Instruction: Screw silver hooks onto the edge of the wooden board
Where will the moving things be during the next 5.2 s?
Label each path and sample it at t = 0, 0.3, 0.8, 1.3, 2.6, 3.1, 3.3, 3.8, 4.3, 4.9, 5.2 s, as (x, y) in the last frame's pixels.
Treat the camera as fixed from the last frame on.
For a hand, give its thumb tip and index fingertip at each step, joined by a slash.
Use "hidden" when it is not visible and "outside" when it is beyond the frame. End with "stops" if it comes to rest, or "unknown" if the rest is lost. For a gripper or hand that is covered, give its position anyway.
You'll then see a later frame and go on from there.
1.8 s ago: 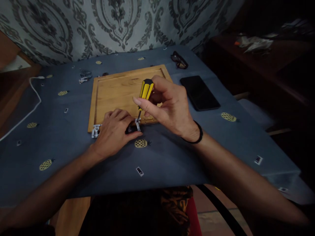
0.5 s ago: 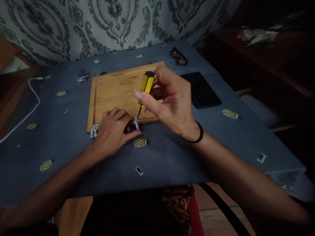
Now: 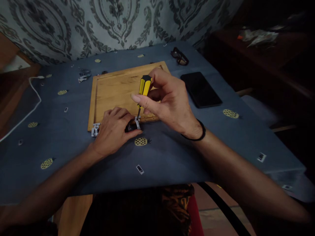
yellow and black screwdriver: (143, 94) (144, 95) (142, 97) (154, 86) (138, 100) (155, 83) (147, 92) (144, 94) (138, 97) (143, 83) (140, 99)
right hand: (126, 97)/(148, 97) (129, 99)/(142, 104) (128, 105)/(140, 107) (132, 85)/(158, 96) (128, 106)/(142, 109) (137, 80)/(161, 94) (132, 90)/(156, 101) (130, 94)/(154, 103) (126, 104)/(131, 99) (134, 71)/(142, 82) (133, 89)/(145, 101)

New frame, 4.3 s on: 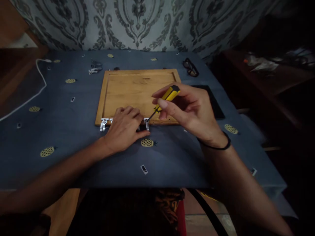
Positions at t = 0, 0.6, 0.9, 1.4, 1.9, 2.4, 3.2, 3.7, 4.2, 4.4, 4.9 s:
yellow and black screwdriver: (164, 100) (177, 88) (162, 102) (179, 103) (176, 105) (173, 104) (170, 103) (196, 75) (180, 97) (175, 98) (169, 101)
right hand: (152, 106)/(154, 100) (174, 76)/(173, 87) (159, 91)/(165, 105) (184, 95)/(174, 103) (173, 99)/(172, 107) (163, 102)/(169, 109) (158, 99)/(170, 107) (200, 63)/(192, 73) (171, 95)/(174, 100) (163, 99)/(171, 104) (157, 105)/(164, 107)

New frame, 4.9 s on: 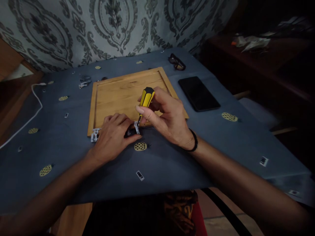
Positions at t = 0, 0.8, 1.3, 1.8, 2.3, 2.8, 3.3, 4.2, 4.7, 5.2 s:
yellow and black screwdriver: (144, 103) (144, 103) (141, 106) (138, 104) (167, 87) (147, 101) (142, 105) (141, 104) (139, 110) (145, 105)
right hand: (133, 109)/(143, 110) (132, 110)/(144, 111) (133, 114)/(133, 113) (132, 115)/(136, 115) (143, 95)/(161, 102) (133, 109)/(151, 112) (131, 115)/(144, 114) (132, 114)/(133, 108) (130, 118)/(141, 119) (128, 115)/(144, 113)

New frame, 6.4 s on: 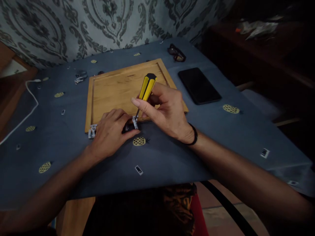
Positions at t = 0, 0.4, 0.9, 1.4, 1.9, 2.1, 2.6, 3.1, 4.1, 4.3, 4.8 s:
yellow and black screwdriver: (145, 93) (141, 96) (139, 97) (153, 85) (145, 93) (143, 93) (143, 94) (137, 97) (146, 91) (144, 93) (140, 100)
right hand: (128, 99)/(143, 106) (126, 105)/(139, 109) (128, 111)/(133, 111) (135, 90)/(145, 96) (127, 101)/(145, 106) (128, 101)/(145, 107) (129, 101)/(142, 106) (124, 110)/(135, 109) (131, 100)/(144, 105) (129, 101)/(144, 107) (124, 109)/(143, 111)

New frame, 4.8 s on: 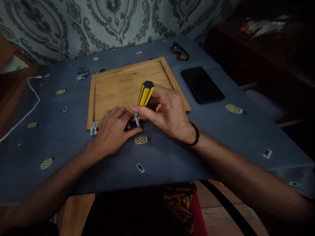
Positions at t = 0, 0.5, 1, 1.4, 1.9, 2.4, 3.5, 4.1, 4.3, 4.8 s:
yellow and black screwdriver: (144, 98) (146, 95) (145, 96) (144, 96) (141, 94) (138, 93) (135, 94) (129, 89) (130, 90) (131, 91)
left hand: (139, 126)/(137, 116) (138, 127)/(135, 117) (141, 130)/(134, 116) (147, 94)/(148, 84) (147, 92)/(146, 92) (143, 92)/(143, 91) (140, 92)/(143, 82) (136, 87)/(132, 76) (135, 88)/(133, 75) (137, 90)/(135, 79)
right hand: (127, 106)/(146, 109) (130, 103)/(147, 106) (127, 104)/(144, 106) (132, 104)/(144, 109) (133, 121)/(147, 117) (135, 128)/(140, 128) (137, 129)/(139, 130) (137, 131)/(143, 134) (136, 139)/(141, 141) (136, 139)/(141, 141)

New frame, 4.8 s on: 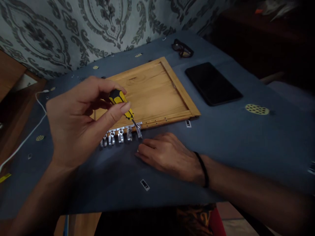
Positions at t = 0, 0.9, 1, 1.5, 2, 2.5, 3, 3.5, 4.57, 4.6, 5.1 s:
yellow and black screwdriver: (124, 106) (123, 106) (123, 106) (123, 105) (123, 105) (124, 105) (136, 107) hidden (124, 112) (124, 112) (126, 113)
left hand: (130, 104)/(125, 92) (127, 101)/(126, 89) (127, 102)/(126, 89) (127, 102)/(127, 85) (128, 100)/(126, 87) (128, 104)/(128, 92) (163, 85)/(147, 98) unknown

